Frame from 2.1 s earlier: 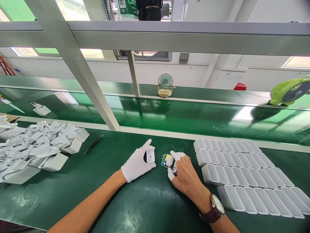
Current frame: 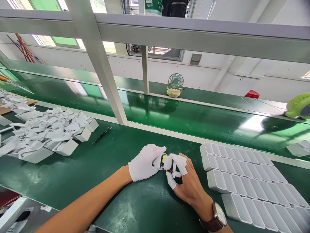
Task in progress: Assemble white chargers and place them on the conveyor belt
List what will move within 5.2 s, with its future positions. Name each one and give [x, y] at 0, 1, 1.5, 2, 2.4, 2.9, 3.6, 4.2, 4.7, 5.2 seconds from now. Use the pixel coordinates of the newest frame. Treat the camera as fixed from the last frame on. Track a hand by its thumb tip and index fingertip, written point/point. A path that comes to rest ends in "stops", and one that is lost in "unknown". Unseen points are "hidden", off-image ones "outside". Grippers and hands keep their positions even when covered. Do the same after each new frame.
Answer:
white charger shell: [158, 161] [158, 162] [160, 163] [163, 161] [162, 159] [164, 159] [165, 162] stops
circuit board with white plug cap: [166, 162] [165, 162] [165, 163] [168, 162] [162, 155] [162, 155] [159, 160] [159, 154] stops
right hand: [173, 170]/[171, 156] [173, 171]/[170, 156] [171, 171]/[168, 157] [177, 169]/[176, 154] [170, 169]/[165, 158] [171, 169]/[163, 160] [170, 169]/[163, 159] [171, 169]/[163, 159] [169, 168]/[163, 155] [169, 168]/[162, 159]

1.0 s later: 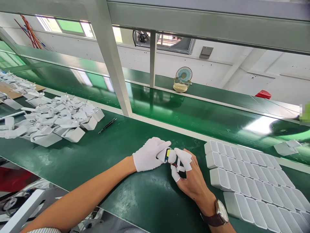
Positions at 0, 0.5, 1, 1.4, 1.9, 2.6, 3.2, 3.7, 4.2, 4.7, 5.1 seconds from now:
white charger shell: [162, 155] [164, 156] [168, 155] [166, 153] [168, 153] [169, 156] stops
circuit board with white plug cap: [170, 156] [170, 157] [173, 157] [167, 149] [166, 150] [163, 154] [163, 148] stops
right hand: [177, 165]/[175, 151] [175, 166]/[174, 151] [182, 164]/[181, 150] [174, 164]/[170, 153] [175, 164]/[168, 154] [174, 163]/[168, 153] [175, 164]/[168, 154] [173, 162]/[168, 150] [173, 162]/[167, 153] [173, 161]/[166, 153] [172, 161]/[169, 151]

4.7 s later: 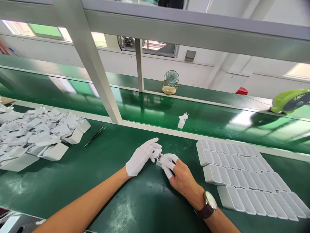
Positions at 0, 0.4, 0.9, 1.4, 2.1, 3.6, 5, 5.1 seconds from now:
circuit board with white plug cap: [157, 155] [158, 156] [158, 156] [162, 153] [160, 160] [164, 151] [163, 154] [163, 154]
right hand: [167, 167]/[159, 160] [166, 167]/[162, 157] [166, 167]/[164, 158] [171, 158]/[166, 156] [169, 159]/[162, 162] [170, 163]/[165, 155] [172, 158]/[166, 157] [170, 158]/[165, 157]

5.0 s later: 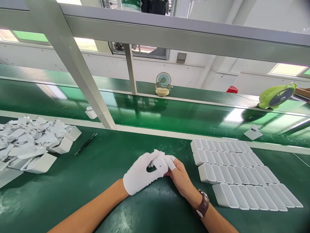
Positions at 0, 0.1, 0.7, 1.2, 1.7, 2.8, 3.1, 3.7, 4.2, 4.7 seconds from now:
white charger shell: [161, 164] [161, 164] [161, 165] [161, 164] [160, 163] [159, 161] [156, 162] [155, 160] [156, 160] [156, 162]
circuit board with white plug cap: [157, 155] [157, 155] [154, 161] [154, 166] hidden [161, 147] [153, 158] [150, 154] [150, 154] [152, 157]
left hand: [159, 169]/[160, 152] [159, 170]/[161, 153] [159, 170]/[160, 156] [158, 175]/[159, 153] [156, 173]/[159, 153] [156, 164]/[157, 154] [157, 165]/[153, 162] [151, 165]/[151, 148] [154, 160]/[152, 147] [155, 166]/[154, 146]
right hand: [165, 158]/[160, 158] [164, 159]/[159, 158] [162, 159]/[156, 163] [162, 162]/[156, 169] [162, 162]/[159, 172] [162, 163]/[161, 155] [164, 168]/[159, 161] [170, 165]/[168, 169] [163, 168]/[161, 156] [163, 169]/[156, 161]

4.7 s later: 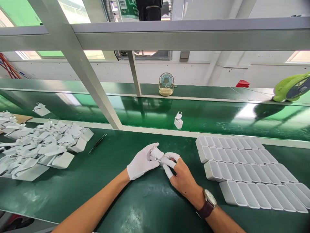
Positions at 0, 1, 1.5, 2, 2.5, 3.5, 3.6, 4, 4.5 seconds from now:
circuit board with white plug cap: [156, 154] [157, 154] [157, 153] [157, 154] [157, 155] [158, 154] [158, 153] [163, 148] hidden
left hand: [160, 162]/[158, 144] [162, 164]/[162, 147] [162, 165]/[163, 147] [162, 165]/[163, 148] [162, 166]/[162, 149] [163, 164]/[161, 149] [164, 163]/[162, 150] [163, 167]/[163, 146] [163, 167]/[163, 151]
right hand: [168, 166]/[160, 157] [169, 167]/[159, 157] [169, 167]/[161, 157] [169, 167]/[161, 158] [168, 166]/[166, 153] [167, 166]/[159, 157] [167, 165]/[161, 155] [170, 155]/[165, 153] [170, 156]/[162, 159]

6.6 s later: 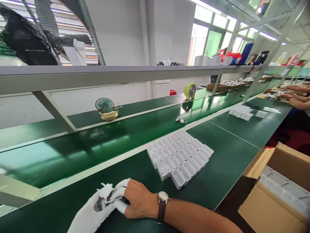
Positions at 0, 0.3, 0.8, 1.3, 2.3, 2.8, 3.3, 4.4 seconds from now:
white charger shell: [109, 197] [110, 203] [116, 182] [94, 172] [63, 158] [63, 158] [63, 158] hidden
circuit board with white plug cap: [106, 192] [107, 195] [106, 181] [83, 173] [47, 160] [47, 160] [47, 160] hidden
circuit board with white plug cap: [181, 120] [181, 120] [181, 120] [181, 120] [181, 120] [181, 120] [155, 127] [164, 159]
left hand: [115, 200]/[110, 190] [117, 201]/[114, 192] [112, 182]/[105, 186] unknown
right hand: [115, 207]/[112, 201] [118, 205]/[112, 204] [123, 196]/[115, 183] [120, 208]/[111, 196] [107, 225]/[116, 211] unknown

